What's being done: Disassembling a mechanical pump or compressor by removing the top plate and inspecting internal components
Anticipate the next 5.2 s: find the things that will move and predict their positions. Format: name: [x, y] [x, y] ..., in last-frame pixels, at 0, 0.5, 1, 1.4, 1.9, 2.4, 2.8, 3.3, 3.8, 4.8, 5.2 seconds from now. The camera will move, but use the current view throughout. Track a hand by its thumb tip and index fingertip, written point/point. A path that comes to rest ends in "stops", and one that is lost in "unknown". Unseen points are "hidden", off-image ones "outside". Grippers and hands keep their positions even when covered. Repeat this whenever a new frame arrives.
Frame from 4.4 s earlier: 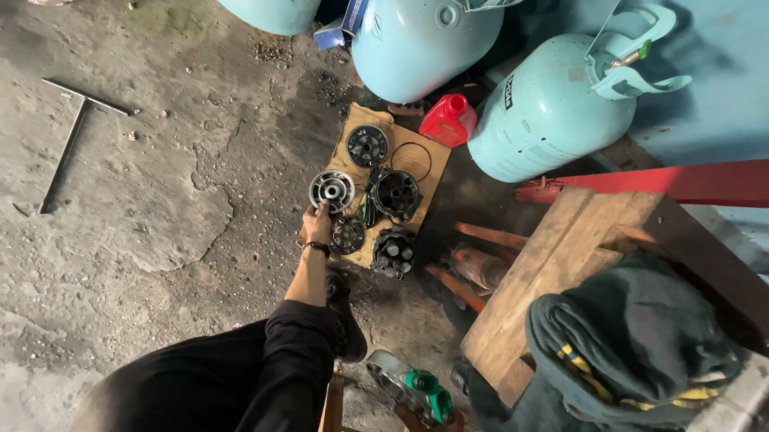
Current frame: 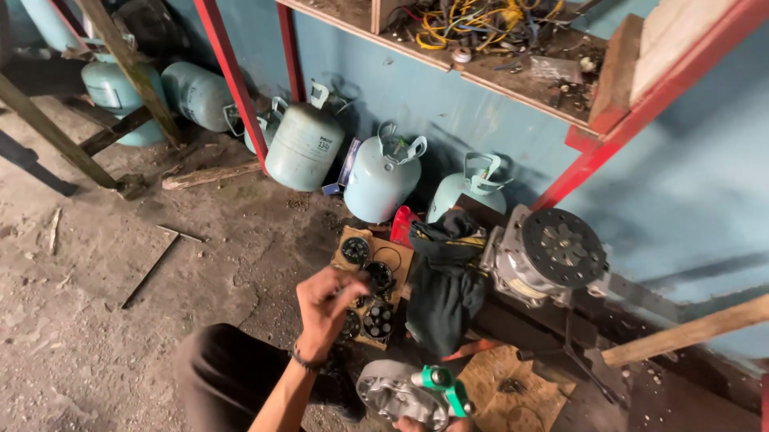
left hand: [367, 291]/[363, 295] [451, 413]/[447, 410] [408, 394]/[412, 395] [394, 383]/[394, 417] outside/[481, 422] outside outside/[491, 419] outside/[505, 416] outside outside/[477, 431] outside/[470, 431]

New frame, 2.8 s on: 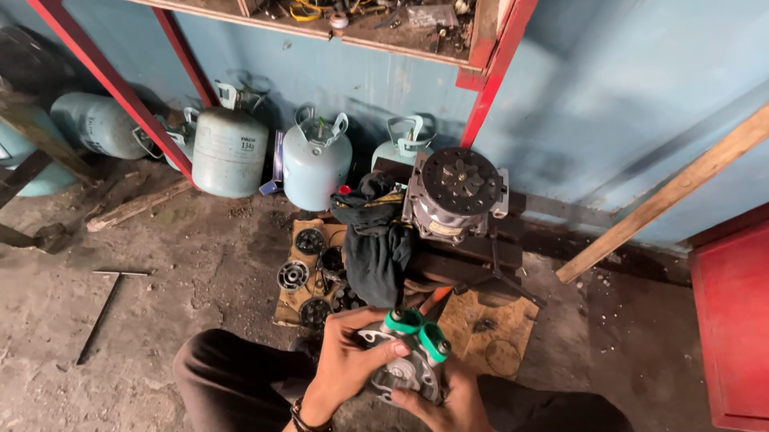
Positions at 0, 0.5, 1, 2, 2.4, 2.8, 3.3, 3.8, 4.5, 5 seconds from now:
aluminium compressor head cover with green port caps: [406, 358] [415, 342] [403, 350] [379, 336] [374, 336] [373, 338] [370, 367] [369, 395] [380, 350] [378, 352]
green hex key: hidden hidden hidden [432, 329] [424, 319] [422, 326] [423, 361] [439, 352] [471, 365] [472, 365]
left hand: [408, 350]/[405, 321] [412, 341]/[409, 310] [418, 379]/[409, 336] [398, 350]/[377, 312] [388, 345]/[370, 311] [388, 351]/[370, 318] [387, 400]/[380, 356] [385, 416]/[384, 379] [397, 366]/[381, 325] [398, 380]/[382, 338]
right hand: [402, 398]/[405, 358] [413, 375]/[425, 337] [407, 394]/[420, 364] [444, 339]/[433, 319] [436, 328]/[432, 308] [434, 335]/[427, 317] [432, 364]/[418, 351] [425, 367]/[449, 355] [420, 364]/[426, 346] [422, 370]/[418, 342]

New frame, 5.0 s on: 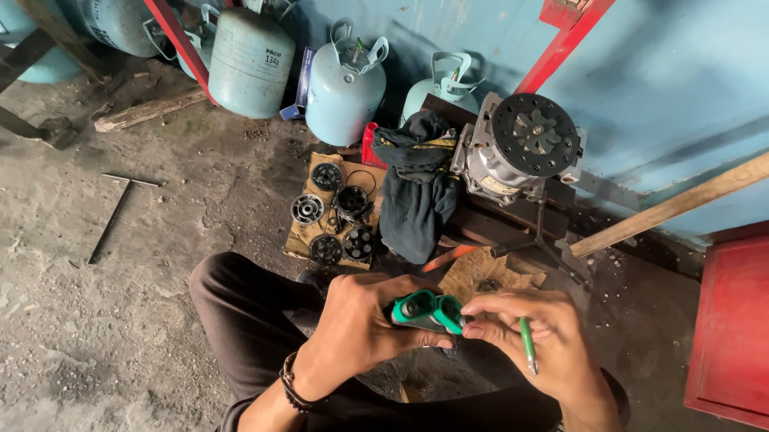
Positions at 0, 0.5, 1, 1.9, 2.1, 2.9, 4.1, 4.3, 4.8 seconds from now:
green hex key: [527, 340] [514, 340] [516, 351] [519, 354] [523, 364] [524, 377] [515, 382] [506, 371] [518, 392]
left hand: [446, 347]/[431, 300] [446, 353]/[435, 312] [443, 341]/[431, 288] [445, 341]/[431, 287] [444, 345]/[432, 292] [445, 337]/[433, 288] [446, 330]/[436, 289] [443, 330]/[436, 290] [433, 329]/[440, 293]
right hand: [466, 337]/[468, 308] [471, 348]/[461, 313] [471, 333]/[464, 302] [476, 334]/[462, 305] [479, 338]/[462, 311] [479, 341]/[466, 309] [471, 343]/[468, 316] [466, 345]/[471, 309] [471, 352]/[470, 324]

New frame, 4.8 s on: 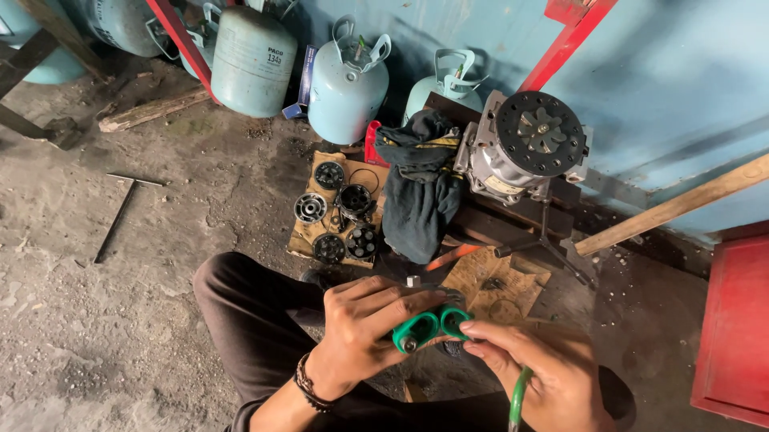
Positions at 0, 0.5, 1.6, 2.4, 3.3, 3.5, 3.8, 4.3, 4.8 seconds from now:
aluminium compressor head cover with green port caps: [430, 324] [437, 296] [442, 296] [449, 297] [453, 300] [449, 303] [436, 320] [435, 320] [448, 315]
green hex key: [519, 394] [512, 343] [503, 349] [493, 343] [503, 339] [509, 339] [529, 320] [538, 302] [547, 312]
left hand: [434, 330]/[440, 294] [447, 302]/[445, 263] [456, 305]/[447, 268] [468, 316]/[450, 269] [456, 321]/[455, 255] [461, 319]/[444, 278] [463, 330]/[439, 280] [463, 328]/[442, 277] [467, 333]/[461, 274]
right hand: [472, 352]/[471, 324] [466, 316]/[480, 287] [474, 325]/[479, 278] [470, 310]/[479, 278] [474, 311]/[472, 282] [477, 307]/[472, 286] [485, 298]/[470, 273] [487, 293]/[464, 264] [495, 299]/[472, 272]

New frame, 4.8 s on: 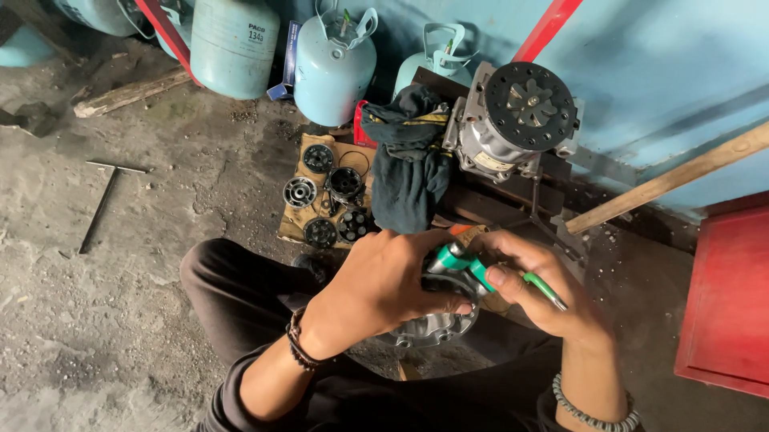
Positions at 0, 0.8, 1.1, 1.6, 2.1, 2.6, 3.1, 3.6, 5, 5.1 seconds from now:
aluminium compressor head cover with green port caps: [442, 294] [455, 283] [454, 281] [447, 288] [456, 326] [448, 315] [439, 313] [431, 309] [398, 370] [401, 362]
green hex key: [542, 288] [567, 333] [566, 330] [545, 300] [478, 298] [462, 278] [455, 274] [450, 271] [471, 303] [453, 239]
left hand: [461, 311]/[455, 252] [467, 307]/[464, 250] [462, 305]/[457, 249] [461, 312]/[454, 259] [469, 356]/[462, 306] [463, 341]/[451, 296] [456, 339]/[433, 299] [446, 332]/[437, 292] [382, 350]/[438, 378] [386, 356]/[445, 360]
right hand: [490, 276]/[466, 250] [503, 298]/[499, 275] [506, 302]/[510, 255] [513, 316]/[508, 276] [498, 297]/[483, 286] [486, 283]/[472, 265] [486, 280]/[460, 260] [472, 273]/[446, 252] [465, 296]/[464, 286] [455, 279]/[460, 282]

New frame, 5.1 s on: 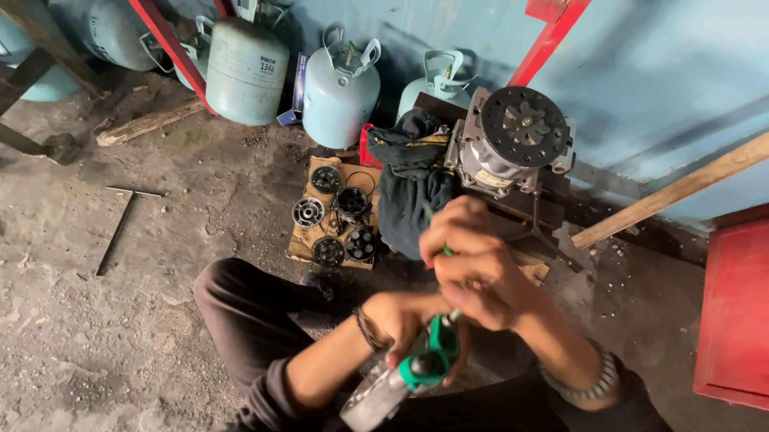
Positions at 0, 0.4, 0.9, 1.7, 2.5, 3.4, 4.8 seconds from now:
aluminium compressor head cover with green port caps: [402, 374] [404, 358] [410, 345] [418, 254] [431, 340] [431, 315] [439, 354]
green hex key: [447, 254] [436, 233] [408, 222] [441, 220] [449, 227] [473, 229] [467, 282]
left hand: [388, 368]/[445, 373] [419, 363]/[444, 339] [437, 346]/[439, 332] [433, 258]/[409, 234] [442, 352]/[451, 332] [452, 331]/[447, 303] [460, 365]/[452, 337]
right hand: [449, 292]/[456, 295] [438, 282]/[422, 198] [429, 260]/[440, 264] [456, 253]/[440, 205] [458, 234]/[455, 243] [485, 253]/[492, 270] [474, 288]/[469, 284]

